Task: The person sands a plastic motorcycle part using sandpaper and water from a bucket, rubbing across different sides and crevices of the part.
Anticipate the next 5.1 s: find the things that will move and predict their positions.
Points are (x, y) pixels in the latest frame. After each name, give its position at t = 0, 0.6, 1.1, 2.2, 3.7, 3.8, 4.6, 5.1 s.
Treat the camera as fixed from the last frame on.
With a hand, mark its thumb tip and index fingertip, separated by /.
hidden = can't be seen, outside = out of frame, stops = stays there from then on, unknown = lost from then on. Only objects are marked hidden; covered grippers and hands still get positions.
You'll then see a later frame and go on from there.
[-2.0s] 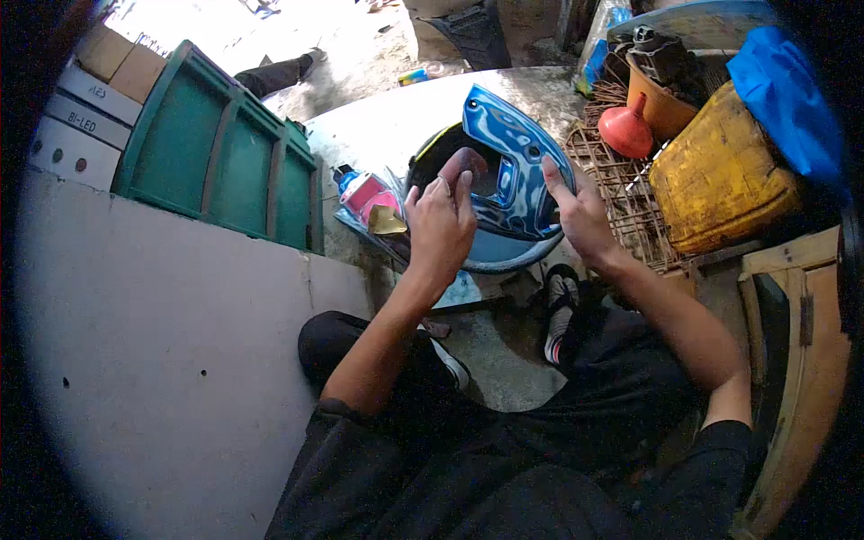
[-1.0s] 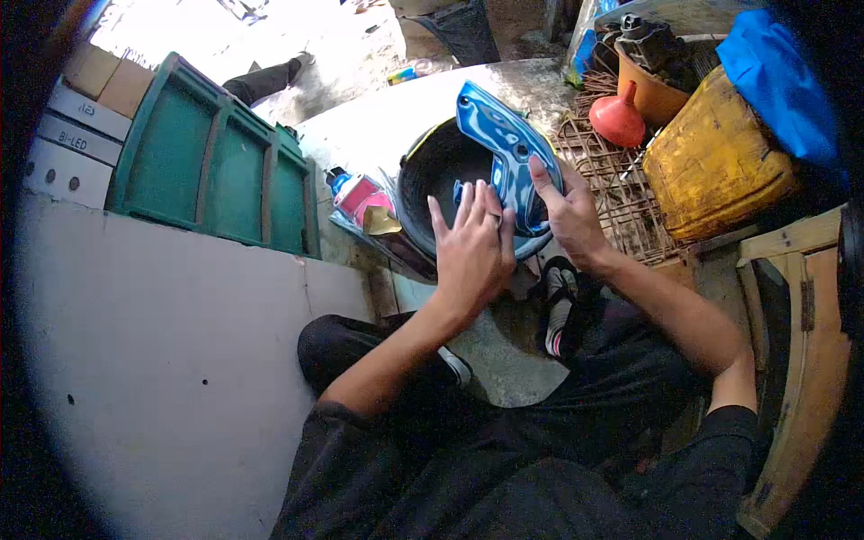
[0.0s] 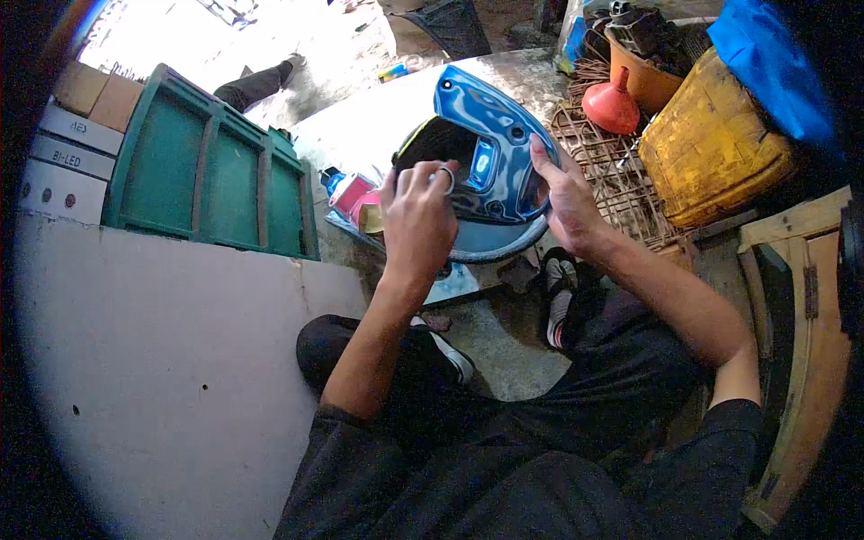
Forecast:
small piece of sandpaper: (447, 173) (470, 174) (459, 166) (498, 182) (489, 196) (485, 193) (493, 198) (493, 194)
left hand: (442, 184)/(449, 171) (471, 187)/(475, 173) (471, 189)/(472, 176) (486, 195)/(489, 182) (466, 203)/(483, 191) stops

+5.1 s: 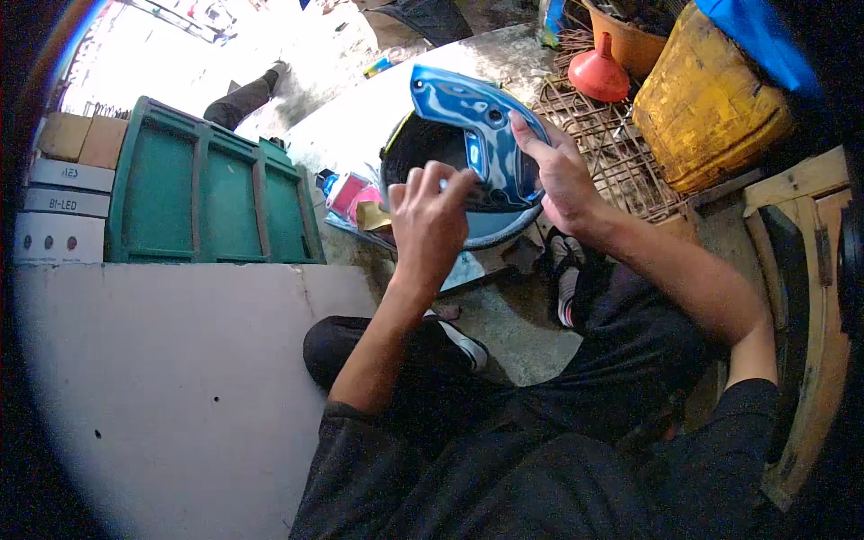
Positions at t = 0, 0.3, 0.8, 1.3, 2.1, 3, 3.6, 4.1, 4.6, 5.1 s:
blue plastic motorcycle part: (497, 146) (492, 145) (494, 146) (493, 146) (496, 144) (484, 161) stops
small piece of sandpaper: (474, 180) (463, 171) (460, 172) (436, 171) (460, 171) (435, 159) (448, 170) (439, 163) (442, 167) (444, 170)
left hand: (454, 194)/(469, 180) (451, 188)/(460, 173) (447, 185)/(460, 177) (429, 177)/(432, 169) (459, 181)/(460, 175) (434, 168)/(431, 160) (446, 175)/(444, 169) stops
right hand: (513, 114)/(492, 115) (511, 116)/(492, 115) (511, 115)/(492, 113) (513, 111)/(492, 102) (516, 113)/(497, 107) (502, 131)/(485, 121) (499, 122)/(479, 123) (497, 128)/(477, 124) (500, 120)/(481, 118) (495, 125)/(477, 125)

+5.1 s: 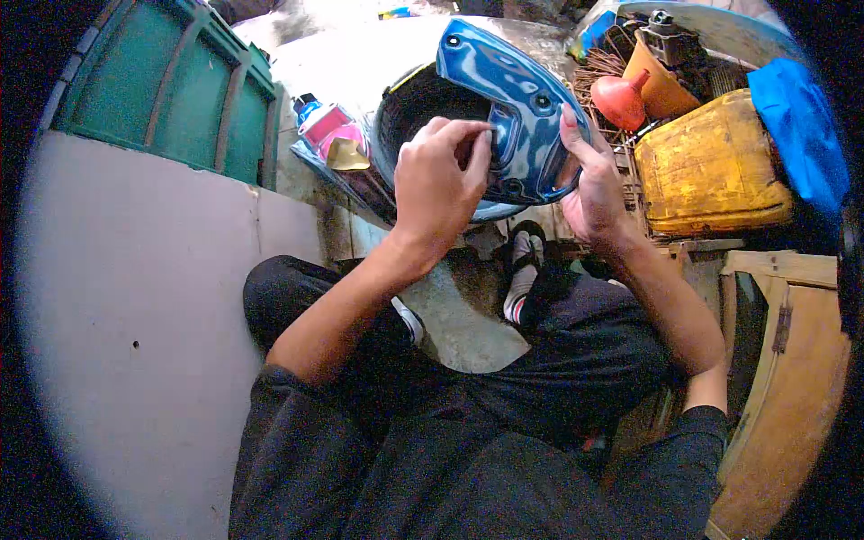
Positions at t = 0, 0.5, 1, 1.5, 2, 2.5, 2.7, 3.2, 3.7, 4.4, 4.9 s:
small piece of sandpaper: (487, 128) (490, 134) (492, 134) (493, 135) (492, 131) (492, 129) (489, 112) (493, 120) (493, 135) (472, 112) (508, 122)
left hand: (485, 133)/(481, 124) (487, 139)/(484, 134) (488, 142)/(485, 134) (491, 144)/(489, 132) (493, 140)/(492, 130) (487, 134)/(485, 123) (486, 124)/(485, 113) (490, 137)/(491, 127) (486, 151)/(494, 131) (506, 151)/(516, 121) (510, 144)/(507, 120)

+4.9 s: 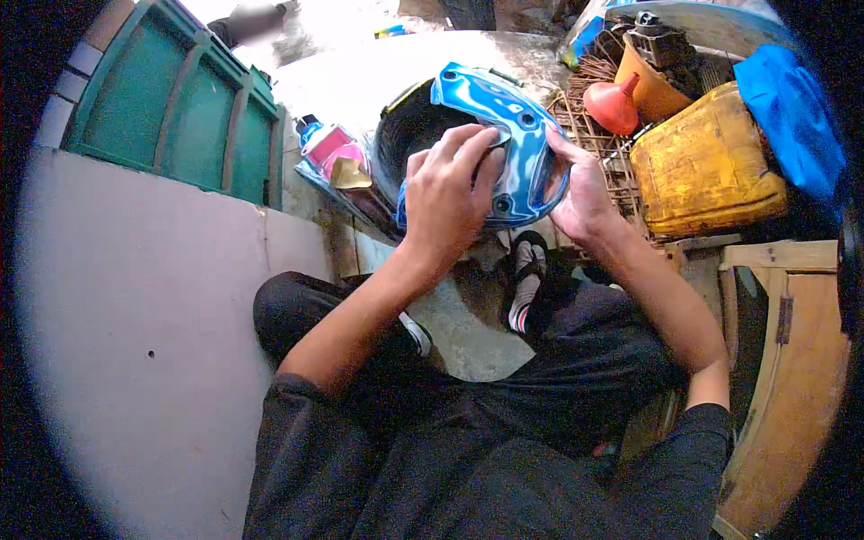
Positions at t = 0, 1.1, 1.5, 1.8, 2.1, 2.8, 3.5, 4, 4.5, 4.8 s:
blue plastic motorcycle part: (521, 157) (515, 161) (515, 163) (514, 166) (516, 165) (519, 162) (521, 163) (515, 166) (509, 171) (512, 176)
small piece of sandpaper: (495, 138) (488, 134) (493, 138) (494, 139) (490, 137) (483, 134) (499, 140) (470, 109) (436, 109) (439, 106)
left hand: (498, 158)/(494, 135) (475, 150)/(486, 138) (483, 152)/(493, 142) (483, 152)/(490, 140) (479, 152)/(486, 139) (467, 149)/(480, 135) (485, 156)/(497, 146) (471, 126)/(472, 110) (478, 134)/(459, 93) (475, 130)/(459, 93)

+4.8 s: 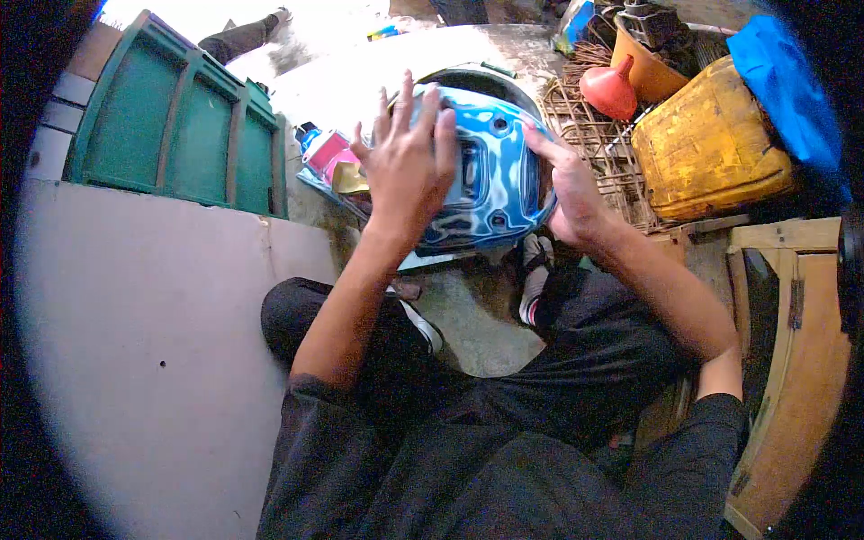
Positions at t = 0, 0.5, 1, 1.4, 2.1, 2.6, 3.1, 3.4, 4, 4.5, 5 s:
blue plastic motorcycle part: (502, 169) (497, 174) (520, 180) (518, 181) (499, 178) (506, 177) (502, 179) (503, 175) (520, 158) (511, 166) (513, 171)
small piece of sandpaper: (424, 105) (431, 102) (480, 134) (478, 130) (437, 104) (438, 108) (436, 107) (445, 104) (485, 132) (411, 85) (477, 118)
left hand: (461, 126)/(443, 90) (466, 125)/(439, 97) (509, 170)/(485, 117) (501, 161)/(483, 116) (459, 116)/(435, 90) (458, 127)/(447, 109) (472, 132)/(449, 100) (474, 137)/(454, 106) (519, 170)/(488, 117) (423, 99)/(411, 76) (473, 130)/(482, 107)
right hand: (526, 123)/(500, 116) (517, 129)/(491, 121) (534, 122)/(496, 128) (534, 116)/(497, 127) (519, 117)/(489, 136) (526, 115)/(495, 134) (522, 119)/(492, 142) (516, 120)/(496, 144) (538, 111)/(507, 131) (547, 103)/(514, 123) (542, 107)/(512, 122)

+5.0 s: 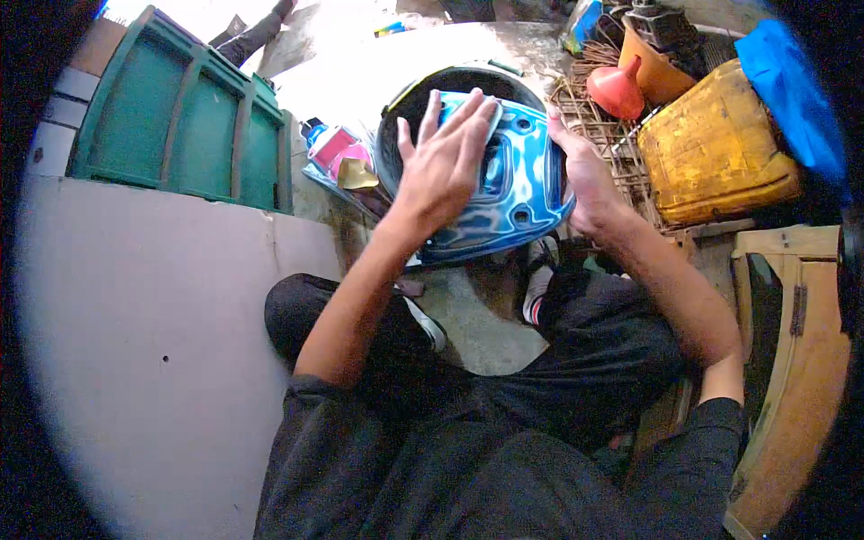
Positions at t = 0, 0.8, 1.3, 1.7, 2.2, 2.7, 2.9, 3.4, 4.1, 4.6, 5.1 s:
blue plastic motorcycle part: (520, 170) (515, 175) (510, 174) (513, 167) (514, 143) (512, 140) (493, 138) (493, 138) (503, 135) (523, 156) (520, 157)
small piece of sandpaper: (485, 116) (464, 108) (470, 98) (452, 86) (482, 115) (480, 107) (436, 90) (434, 89) (464, 100) (518, 128) (464, 90)
left hand: (480, 129)/(489, 105) (469, 122)/(468, 96) (477, 127)/(469, 89) (478, 126)/(454, 81) (499, 143)/(484, 98) (481, 131)/(481, 101) (448, 99)/(441, 70) (437, 107)/(427, 79) (465, 125)/(469, 91) (506, 150)/(513, 111) (491, 133)/(463, 82)
right hand: (550, 106)/(519, 121) (540, 120)/(513, 129) (508, 153)/(501, 131) (510, 150)/(506, 124) (508, 165)/(503, 148) (509, 168)/(502, 142) (507, 162)/(504, 141) (504, 161)/(503, 147) (508, 171)/(503, 134) (513, 161)/(509, 143) (549, 106)/(515, 128)

